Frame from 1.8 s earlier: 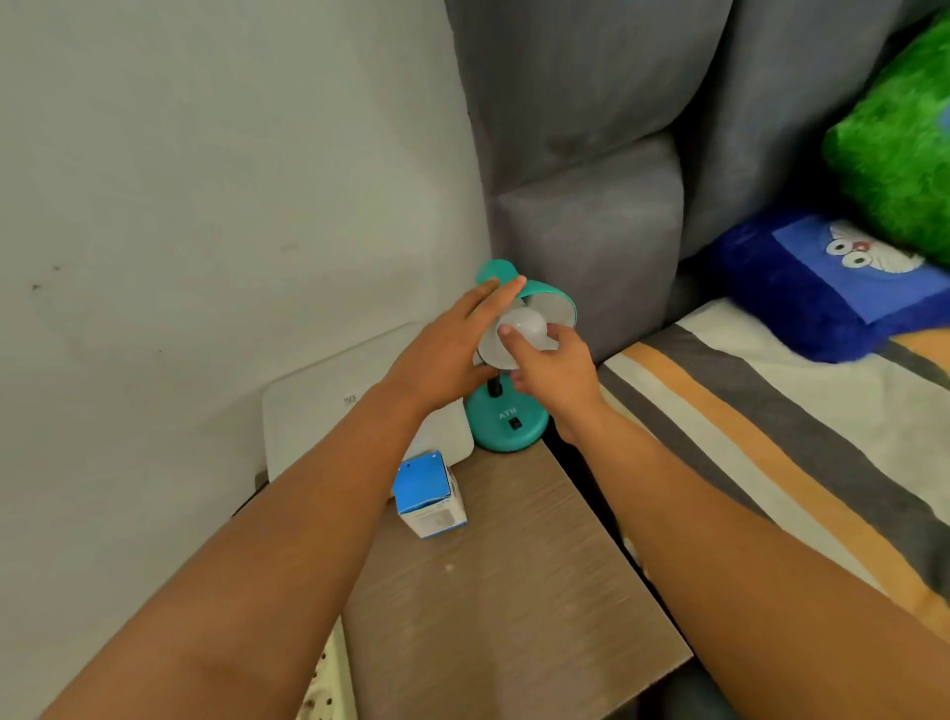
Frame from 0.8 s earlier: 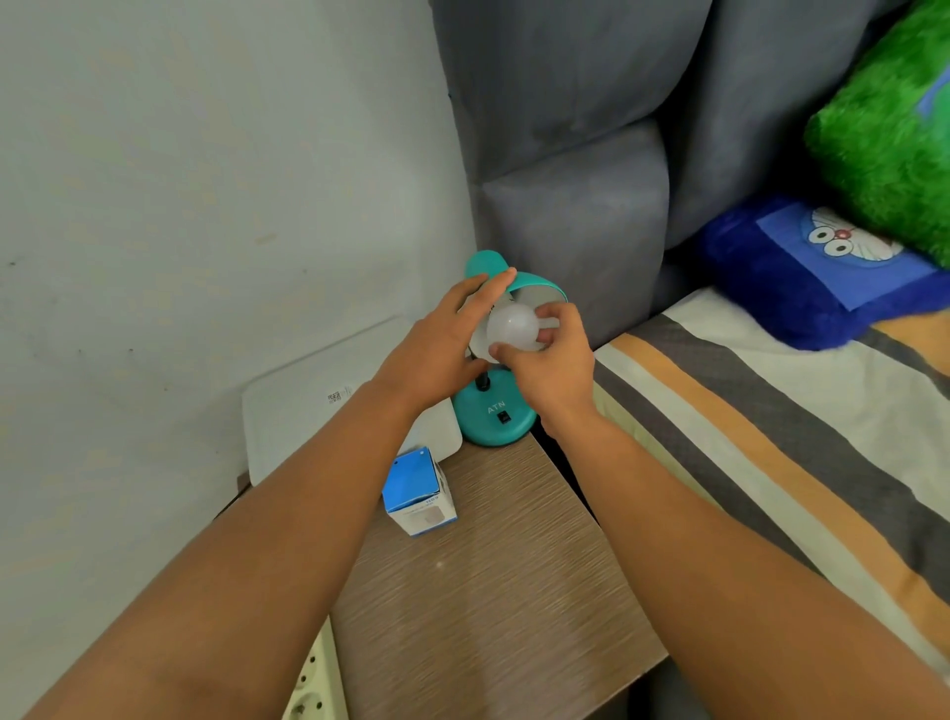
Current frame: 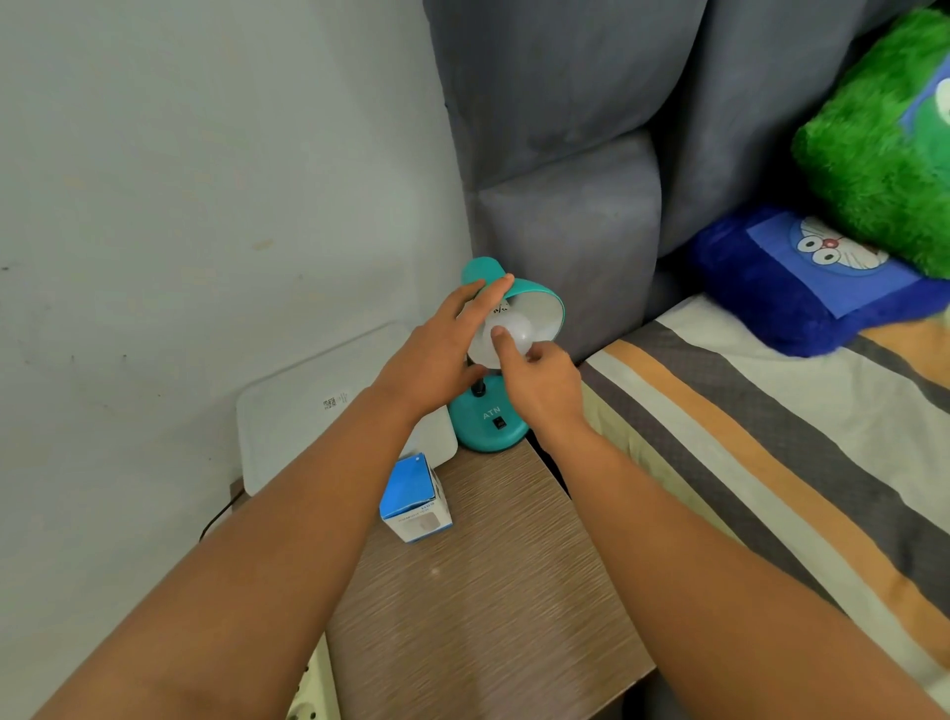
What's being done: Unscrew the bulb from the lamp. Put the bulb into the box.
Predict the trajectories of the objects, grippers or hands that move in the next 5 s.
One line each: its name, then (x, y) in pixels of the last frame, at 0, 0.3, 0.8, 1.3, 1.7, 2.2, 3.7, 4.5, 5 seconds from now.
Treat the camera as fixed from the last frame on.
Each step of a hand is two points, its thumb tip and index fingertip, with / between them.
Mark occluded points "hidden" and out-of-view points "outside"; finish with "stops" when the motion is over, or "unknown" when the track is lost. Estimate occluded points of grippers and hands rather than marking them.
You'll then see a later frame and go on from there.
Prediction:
small white light bulb: (509, 330) (508, 330) (512, 327) (502, 331) (496, 334) (503, 333) (545, 356) (522, 476) (493, 479)
left hand: (492, 365)/(502, 278) (493, 363)/(504, 278) (494, 363)/(504, 278) (494, 359)/(502, 277) (492, 360)/(501, 276) (491, 365)/(502, 279) (488, 367)/(494, 263) (524, 523)/(490, 480) (528, 534)/(494, 491)
right hand: (497, 329)/(511, 351) (485, 347)/(532, 326) (492, 327)/(523, 334) (507, 317)/(511, 341) (494, 321)/(503, 337) (483, 327)/(525, 321) (513, 374)/(548, 346) (524, 489)/(544, 457) (505, 494)/(529, 454)

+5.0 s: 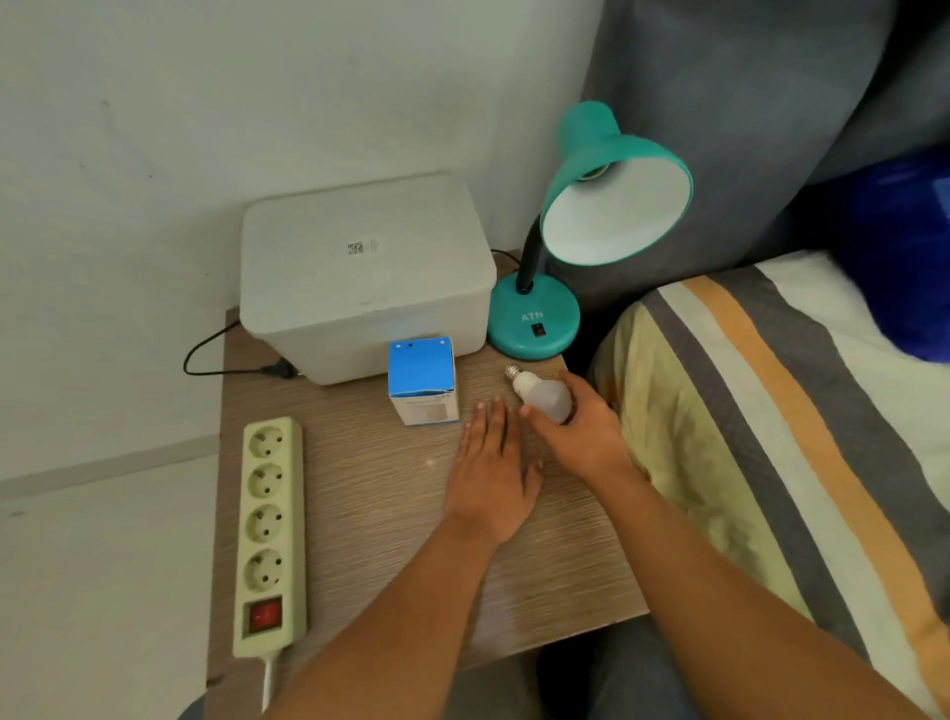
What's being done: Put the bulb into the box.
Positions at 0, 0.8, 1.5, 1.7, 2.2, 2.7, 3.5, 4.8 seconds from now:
large white light bulb: hidden hidden hidden hidden (407, 409) (407, 409) (408, 406) (475, 389)
blue and white bulb carton: (423, 380) (423, 380) (415, 404) (415, 409) stops
left hand: (535, 454)/(509, 400) (420, 451)/(363, 392) (416, 441)/(365, 361) (415, 445)/(384, 372) (415, 449)/(376, 355) (415, 445)/(365, 347) (415, 445)/(361, 345) (414, 449)/(389, 376)
right hand: (524, 408)/(561, 373) (449, 392)/(466, 342) (429, 406)/(431, 361) (429, 400)/(428, 366) (413, 324)/(422, 348) (414, 322)/(421, 346) (395, 415)/(422, 370) (467, 379)/(484, 368)

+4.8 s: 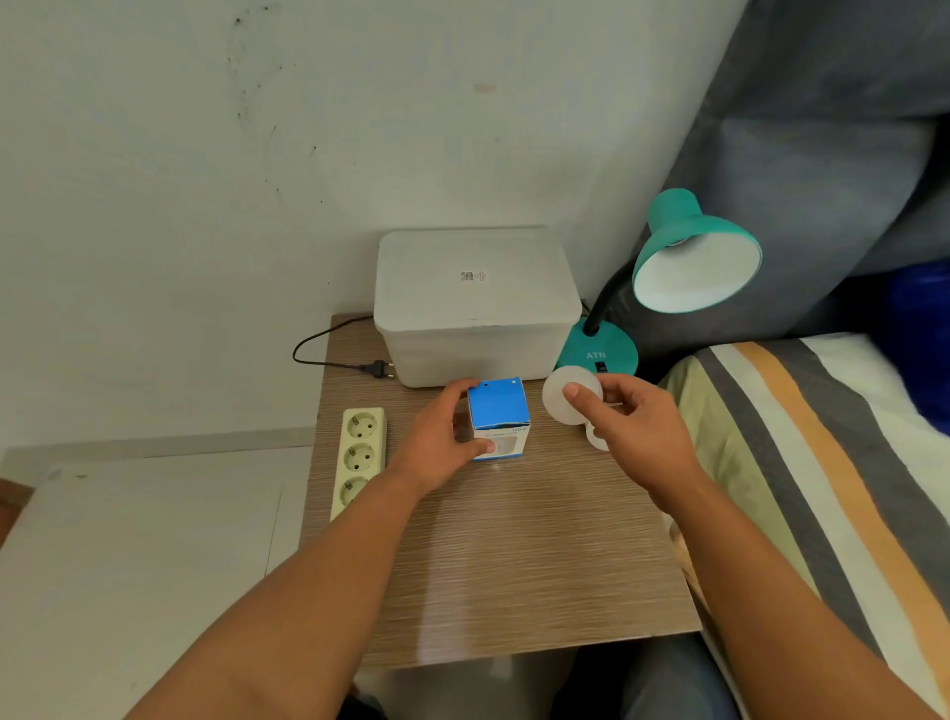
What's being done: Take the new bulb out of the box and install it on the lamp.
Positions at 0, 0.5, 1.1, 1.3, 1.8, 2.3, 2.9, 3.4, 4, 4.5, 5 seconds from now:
large white light bulb: (573, 395) (622, 387) (715, 302) (709, 278) (701, 269) stops
left hand: (494, 450)/(483, 384) (494, 449)/(467, 377) (625, 356)/(605, 266) (662, 332)/(652, 230) (633, 321)/(659, 233) (636, 290)/(691, 208) (645, 298)/(693, 214) stops
right hand: (568, 385)/(576, 383) (625, 384)/(639, 353) (672, 318)/(736, 291) (671, 294)/(727, 269) (688, 260)/(721, 263) (688, 252)/(719, 259) (717, 261)/(702, 279) (707, 266)/(694, 284) (687, 263)/(688, 279) (655, 279)/(711, 263) (696, 260)/(724, 253)

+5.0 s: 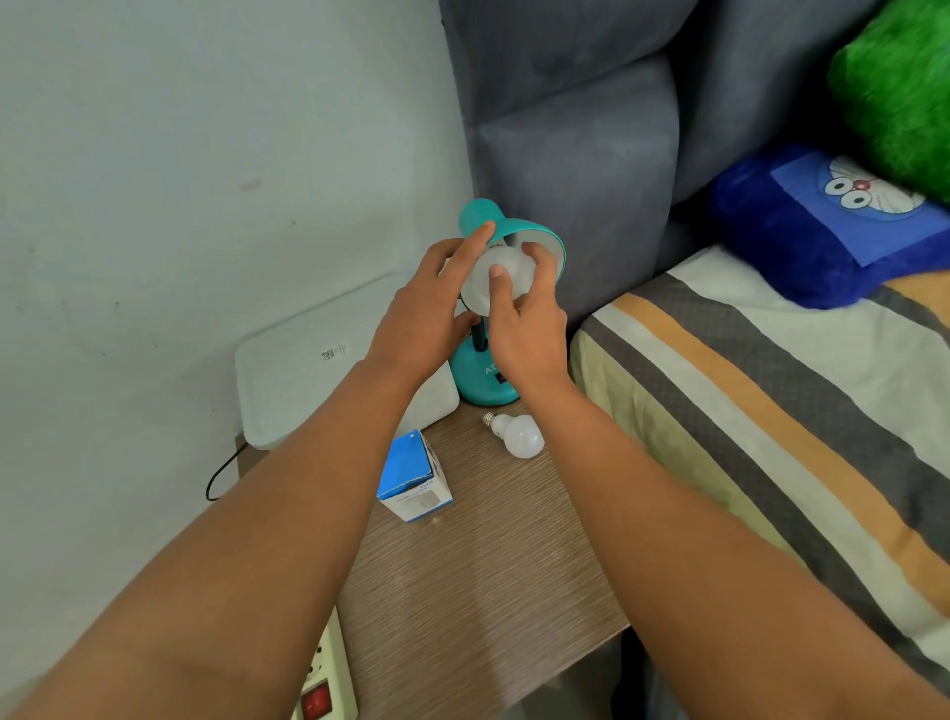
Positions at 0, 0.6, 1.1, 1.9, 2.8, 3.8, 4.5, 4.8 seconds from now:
right hand: (498, 266)/(527, 245) (501, 260)/(540, 245) (469, 294)/(515, 264) (486, 283)/(529, 239) (512, 242)/(519, 273) (501, 253)/(530, 261) (516, 241)/(508, 278) (514, 262)/(543, 251)

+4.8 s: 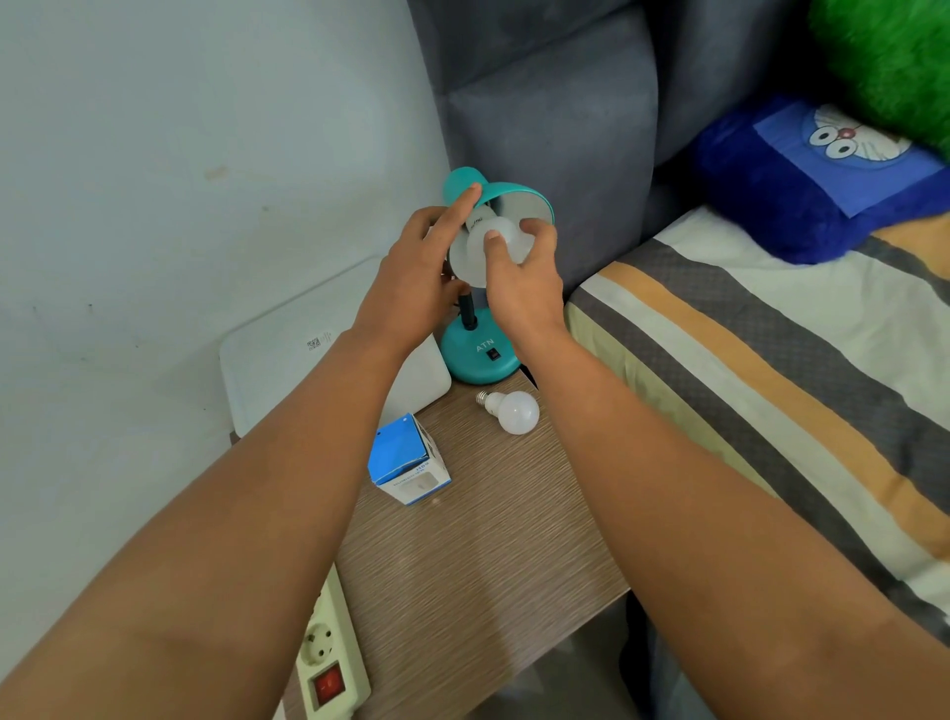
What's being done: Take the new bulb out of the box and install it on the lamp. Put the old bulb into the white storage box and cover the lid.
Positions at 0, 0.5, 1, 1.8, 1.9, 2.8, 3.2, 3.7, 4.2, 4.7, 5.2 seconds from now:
white storage box lid: (318, 343) (318, 343) (318, 343) (318, 343) (318, 343) (318, 343) (318, 343) (307, 344) (312, 343) (290, 368) (405, 543)
left hand: (467, 274)/(469, 187) (472, 271)/(469, 188) (470, 272)/(469, 189) (464, 276)/(467, 189) (468, 273)/(467, 190) (446, 306)/(449, 205) (378, 352)/(354, 285) (294, 414)/(225, 389) (294, 423)/(253, 387) (269, 479)/(202, 421) (393, 680)/(295, 614)
right hand: (493, 235)/(522, 221) (506, 212)/(501, 244) (481, 217)/(488, 252) (470, 231)/(500, 242) (474, 219)/(495, 243) (503, 251)/(488, 284) (438, 348)/(442, 345) (360, 375)/(397, 315) (378, 361)/(394, 315) (381, 405)/(397, 325) (507, 588)/(515, 472)

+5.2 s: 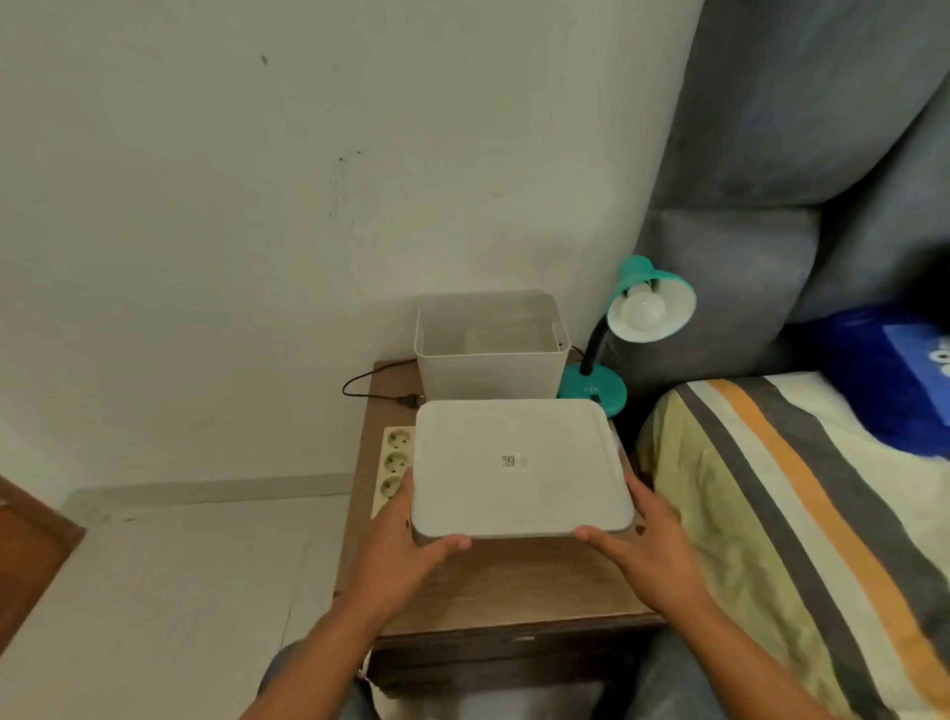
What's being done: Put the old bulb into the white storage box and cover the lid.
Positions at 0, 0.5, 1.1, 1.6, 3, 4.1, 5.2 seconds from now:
small white light bulb: (598, 446) (598, 446) (598, 446) (598, 446) (554, 328) (513, 333) (517, 342)
white storage box lid: (515, 463) (518, 524) (521, 539) stops
left hand: (472, 542)/(437, 460) (473, 597)/(448, 532) (483, 610)/(442, 561) (471, 591)/(434, 575) (456, 366)/(431, 354) (456, 359)/(417, 339) (486, 599)/(433, 535)
right hand: (574, 528)/(609, 459) (575, 582)/(596, 521) (574, 602)/(601, 551) (584, 563)/(613, 532) (548, 339)/(558, 316) (513, 338)/(523, 313) (578, 600)/(607, 531)

